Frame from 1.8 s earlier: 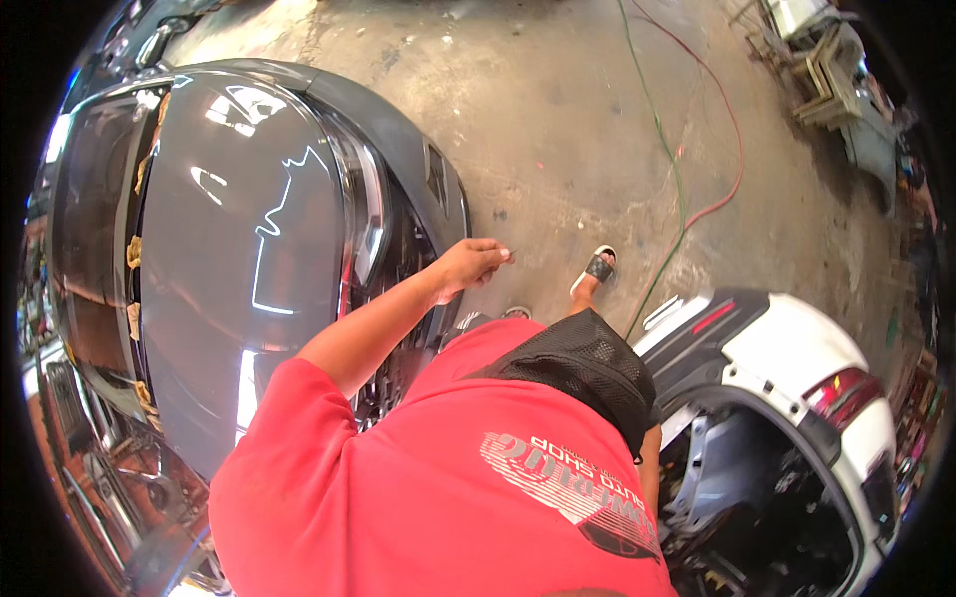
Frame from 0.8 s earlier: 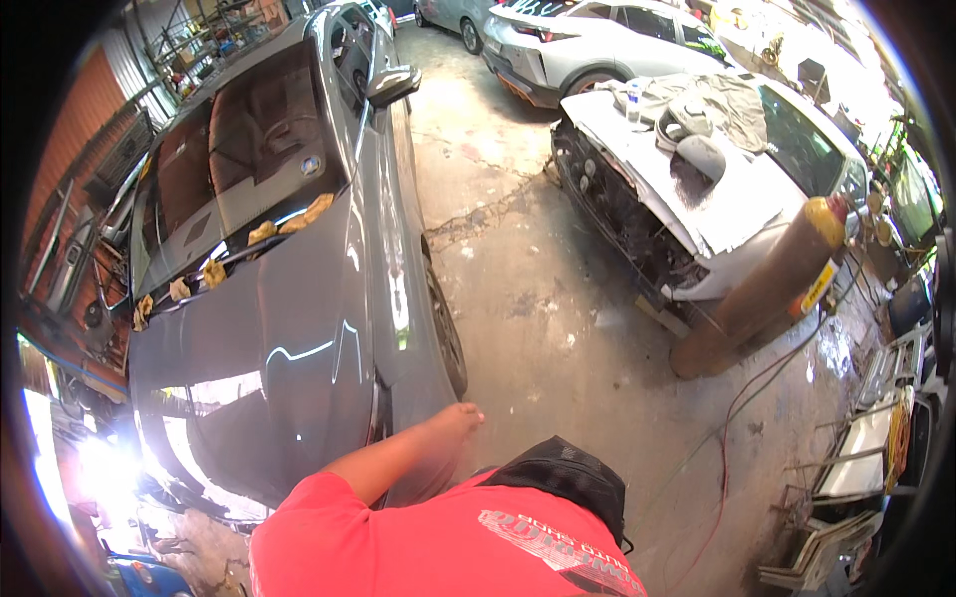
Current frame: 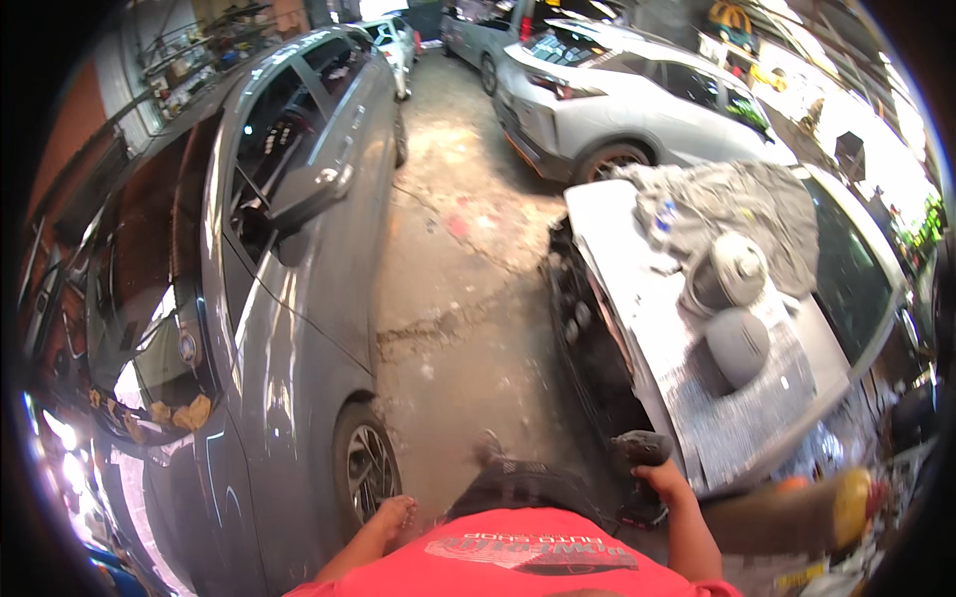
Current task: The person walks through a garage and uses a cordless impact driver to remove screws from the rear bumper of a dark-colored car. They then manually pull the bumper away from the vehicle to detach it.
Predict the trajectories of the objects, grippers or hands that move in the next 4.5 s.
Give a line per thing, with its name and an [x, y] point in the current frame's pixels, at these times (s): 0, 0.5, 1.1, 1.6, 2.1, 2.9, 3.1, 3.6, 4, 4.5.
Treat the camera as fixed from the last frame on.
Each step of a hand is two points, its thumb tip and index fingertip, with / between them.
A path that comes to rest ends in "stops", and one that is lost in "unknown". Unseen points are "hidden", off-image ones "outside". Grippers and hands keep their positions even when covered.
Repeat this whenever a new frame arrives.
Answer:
cordless impact driver: [641, 463] [599, 305] [510, 179] [493, 141] [483, 119] [465, 81] [463, 77] [457, 64] [458, 58] [459, 52]
left hand: [412, 499]/[416, 503] [399, 289]/[402, 293] [400, 267]/[403, 273] [395, 151]/[396, 155] [412, 139]/[413, 144] [410, 93]/[410, 95] [408, 95]/[408, 96] [413, 72]/[413, 72] [414, 60]/[415, 61] [418, 51]/[418, 52]
right hand: [634, 476]/[633, 460] [592, 316]/[592, 305] [512, 184]/[511, 185] [496, 161]/[503, 167] [479, 120]/[484, 123] [456, 92]/[460, 94] [455, 88]/[459, 91] [455, 65]/[458, 67] [453, 64]/[455, 66] [457, 52]/[459, 53]

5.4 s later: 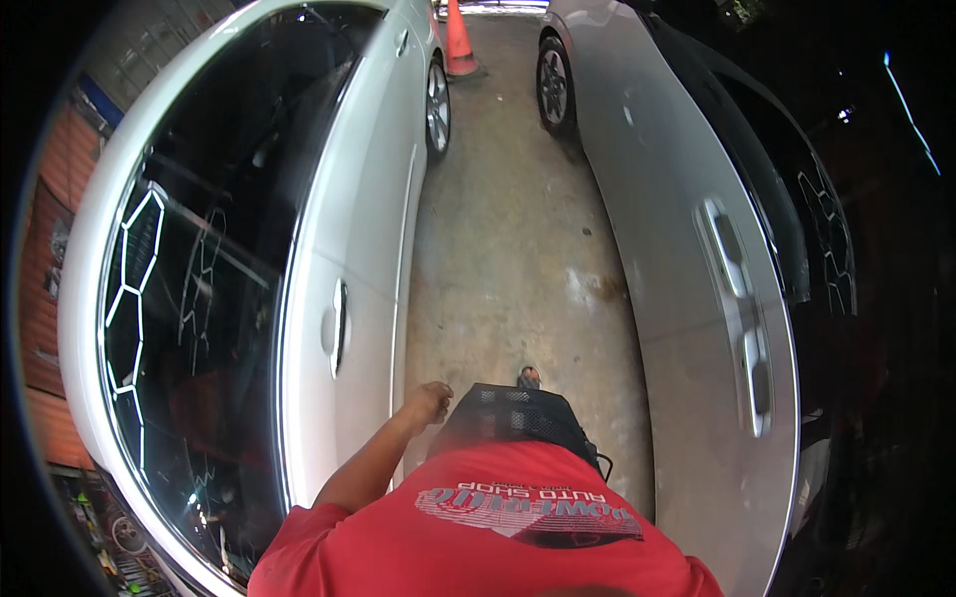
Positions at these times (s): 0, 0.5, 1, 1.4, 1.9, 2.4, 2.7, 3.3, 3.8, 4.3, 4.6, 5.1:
cordless impact driver: [638, 381] [607, 193] [556, 82] [526, 31] [532, 13] outside outside outside outside outside outside outside
left hand: [454, 383]/[457, 390] [451, 175]/[455, 182] [439, 72]/[441, 77] [441, 27]/[444, 29] outside outside outside outside outside outside outside outside
right hand: [612, 489]/[621, 488] [597, 200]/[603, 204] [548, 139]/[558, 150] [514, 33]/[518, 40] [519, 14]/[522, 22] outside outside outside outside outside outside outside

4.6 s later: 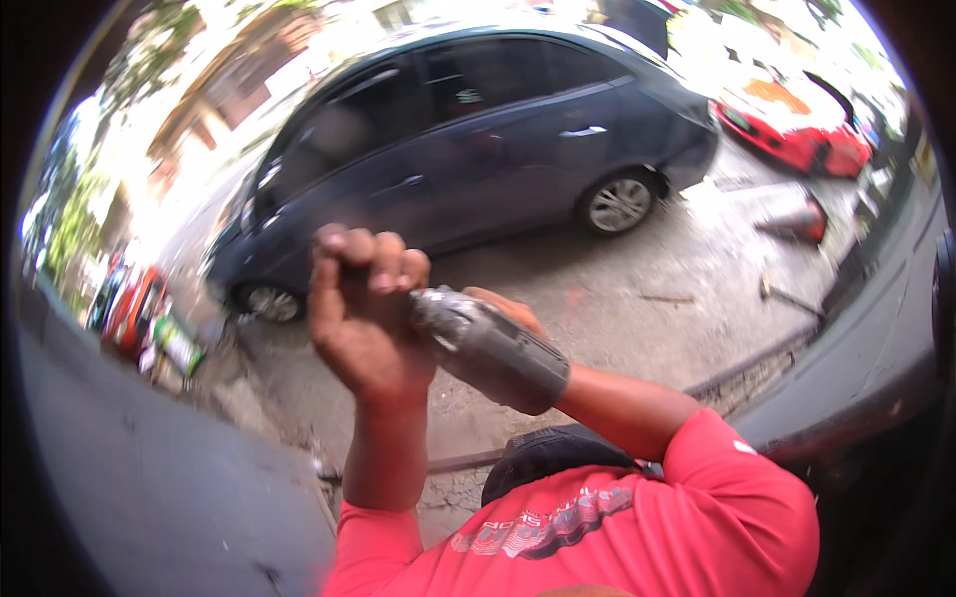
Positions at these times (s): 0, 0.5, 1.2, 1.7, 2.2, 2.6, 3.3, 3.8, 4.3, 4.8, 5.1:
cordless impact driver: [493, 352] [612, 161] [707, 123] [731, 127] [758, 130] [762, 136] [753, 137] [763, 149] [745, 162] [709, 184] [706, 195]
socket adapter with screwdriver bit: [373, 287] [565, 99] [688, 99] [715, 108] [739, 115] [741, 123] [732, 125] [745, 142] [728, 157] [690, 175] [681, 180]
left hand: [326, 247]/[340, 249] [545, 85]/[557, 84] [696, 126]/[694, 134] [726, 141]/[728, 145] [723, 155]/[726, 161] [683, 212]/[678, 220] [678, 215]/[679, 225] [725, 219]/[724, 224] [704, 212]/[697, 217] [670, 183]/[666, 180] [674, 184]/[667, 181]
right hand: [452, 357]/[451, 322] [585, 179]/[582, 164] [700, 125]/[692, 124] [728, 129]/[720, 128] [757, 131]/[749, 128] [760, 139]/[752, 135] [754, 138]/[745, 137] [761, 151]/[756, 153] [741, 165]/[736, 166] [703, 189]/[699, 185] [697, 200]/[694, 194]

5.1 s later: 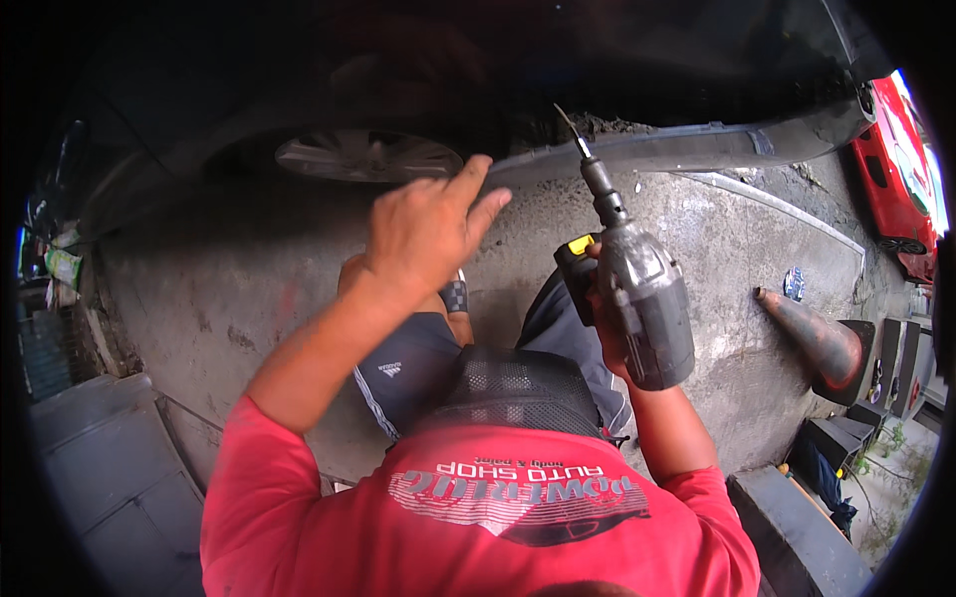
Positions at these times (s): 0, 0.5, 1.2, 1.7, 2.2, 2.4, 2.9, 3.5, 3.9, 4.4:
cordless impact driver: [639, 301] [583, 284] [577, 274] [584, 262] [711, 343] [710, 365] [670, 347] [657, 353] [651, 351] [578, 293]
dark gray rear bumper: [680, 149] [680, 149] [659, 159] [667, 154] [706, 171] [717, 173] [694, 175] [663, 185] [696, 164] [715, 163]
socket adapter with screwdriver bit: [592, 169] [548, 155] [547, 136] [554, 129] [712, 245] [708, 275] [657, 288] [629, 286] [606, 252] [528, 175]
left hand: [511, 198]/[488, 167] [526, 155]/[532, 146] [531, 148]/[548, 128] [534, 148]/[553, 146] [556, 206]/[549, 222] [554, 211]/[542, 225] [549, 209]/[537, 222] [522, 213]/[541, 208] [514, 155]/[528, 158] [521, 127]/[539, 142]
right hand: [586, 294]/[593, 263] [538, 293]/[566, 244] [546, 271]/[557, 229] [551, 273]/[561, 224] [701, 324]/[694, 297] [690, 352]/[699, 329] [657, 355]/[662, 334] [642, 361]/[640, 339] [617, 343]/[628, 316] [557, 297]/[571, 260]

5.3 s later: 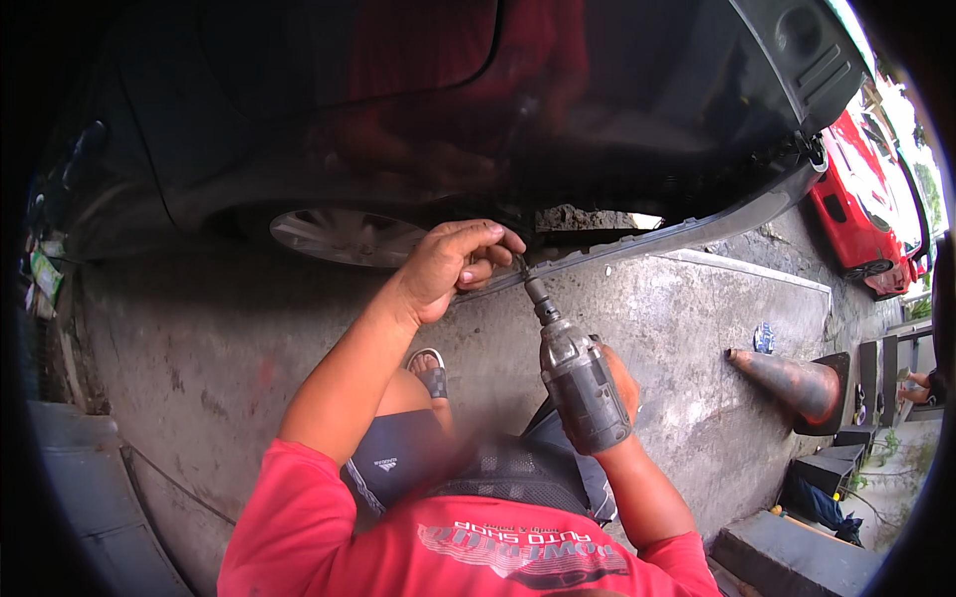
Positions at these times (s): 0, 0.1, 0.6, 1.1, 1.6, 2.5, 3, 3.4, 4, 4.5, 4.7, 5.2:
cordless impact driver: [581, 384] [576, 383] [544, 367] [545, 343] [545, 336] [534, 341] [554, 346] [548, 346] [538, 343] [538, 348] stops
socket adapter with screwdriver bit: [533, 285] [532, 280] [514, 261] [534, 229] [535, 222] [534, 225] [543, 231] [536, 235] [538, 204] stops
left hand: [498, 226]/[519, 247] [506, 222]/[524, 253] [509, 215]/[515, 247] [540, 193]/[549, 223] [544, 190]/[546, 219] [547, 190]/[554, 218] [557, 203]/[560, 228] [548, 209]/[555, 227] [564, 210]/[555, 229] [567, 216]/[560, 232] stops
right hand: [554, 391]/[568, 353] [549, 384]/[567, 345] [534, 371]/[559, 330] [559, 351]/[580, 306] [556, 346]/[577, 302] [533, 359]/[568, 292] [551, 365]/[585, 296] [557, 360]/[578, 298] [547, 349]/[571, 279] [542, 357]/[568, 286] stops

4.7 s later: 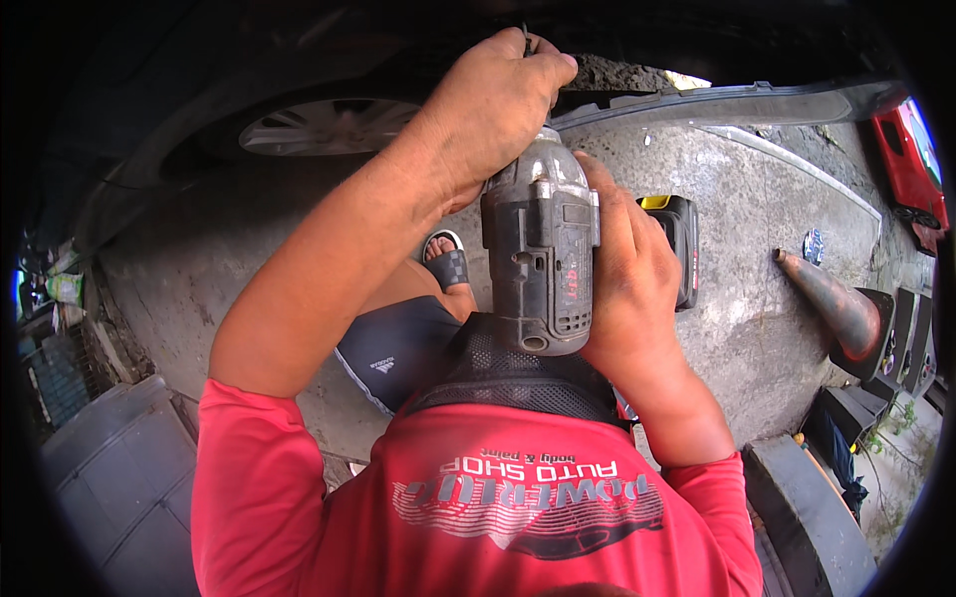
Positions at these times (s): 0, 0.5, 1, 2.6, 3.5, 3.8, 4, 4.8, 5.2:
cordless impact driver: [544, 246] [549, 252] [550, 250] [549, 257] [549, 234] [592, 247] [619, 254] [618, 272] [648, 277]
socket adapter with screwdriver bit: [529, 46] [530, 49] [527, 48] [524, 60] [525, 48] [554, 75] [572, 93] [517, 115] [565, 125]
left hand: [576, 66]/[570, 85] [576, 68]/[572, 87] [577, 58]/[567, 86] [594, 87]/[578, 89] [593, 77]/[577, 90] [578, 74]/[562, 85] [541, 79]/[514, 58] [463, 85]/[484, 62] [432, 57]/[422, 73]
right hand: [556, 257]/[587, 160] [559, 259]/[590, 161] [563, 248]/[586, 154] [564, 239]/[585, 148] [560, 235]/[594, 138] [574, 252]/[620, 165] [590, 256]/[636, 179] [573, 301]/[594, 217] [608, 296]/[611, 258]

